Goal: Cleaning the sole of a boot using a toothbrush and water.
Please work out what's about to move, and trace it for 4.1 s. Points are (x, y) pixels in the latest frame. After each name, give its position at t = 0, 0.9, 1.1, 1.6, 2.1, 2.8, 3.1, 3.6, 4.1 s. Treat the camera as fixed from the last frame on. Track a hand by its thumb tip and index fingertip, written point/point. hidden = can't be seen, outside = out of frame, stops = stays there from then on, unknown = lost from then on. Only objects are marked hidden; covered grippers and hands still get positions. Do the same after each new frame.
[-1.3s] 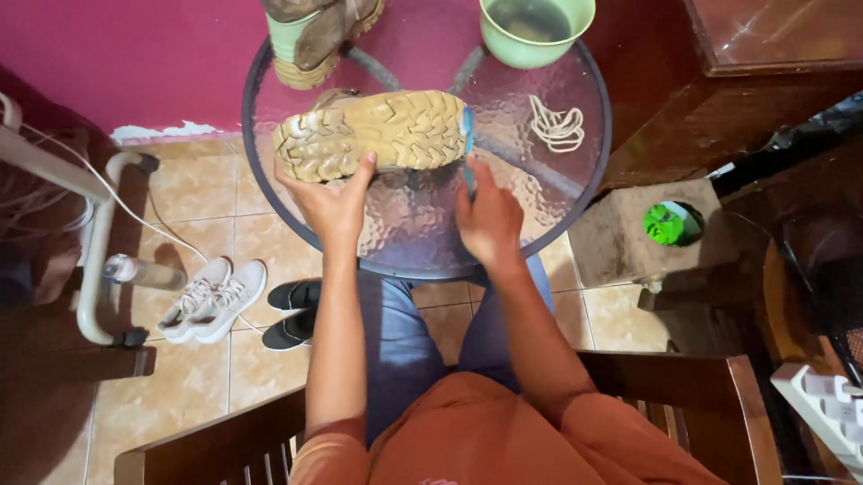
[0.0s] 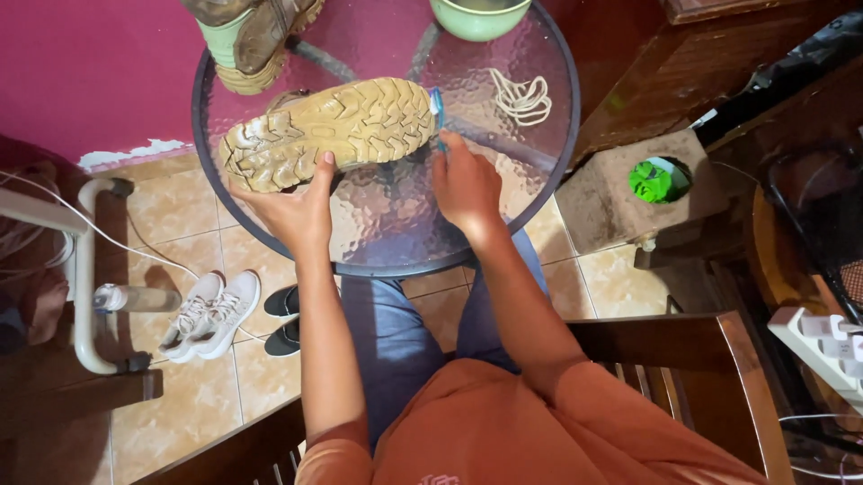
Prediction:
boot with tan treaded sole: (330, 132) (325, 134) (325, 135) (325, 135) (328, 130) (331, 113) (347, 91) stops
blue toothbrush: (441, 137) (438, 153) (428, 177) (431, 181) (439, 166) (489, 177) (470, 190) (465, 173) (452, 154)
left hand: (329, 158)/(229, 168) (329, 170)/(235, 177) (328, 164)/(238, 173) (330, 161)/(232, 173) (329, 158)/(228, 172) (312, 98)/(226, 82) (331, 69)/(251, 61) (336, 57)/(254, 52) (331, 56)/(253, 57)
right hand: (440, 160)/(441, 142) (434, 185)/(438, 159) (430, 209)/(429, 182) (431, 213)/(431, 184) (438, 200)/(438, 171) (496, 220)/(495, 184) (479, 221)/(475, 189) (474, 204)/(469, 176) (466, 191)/(457, 158)

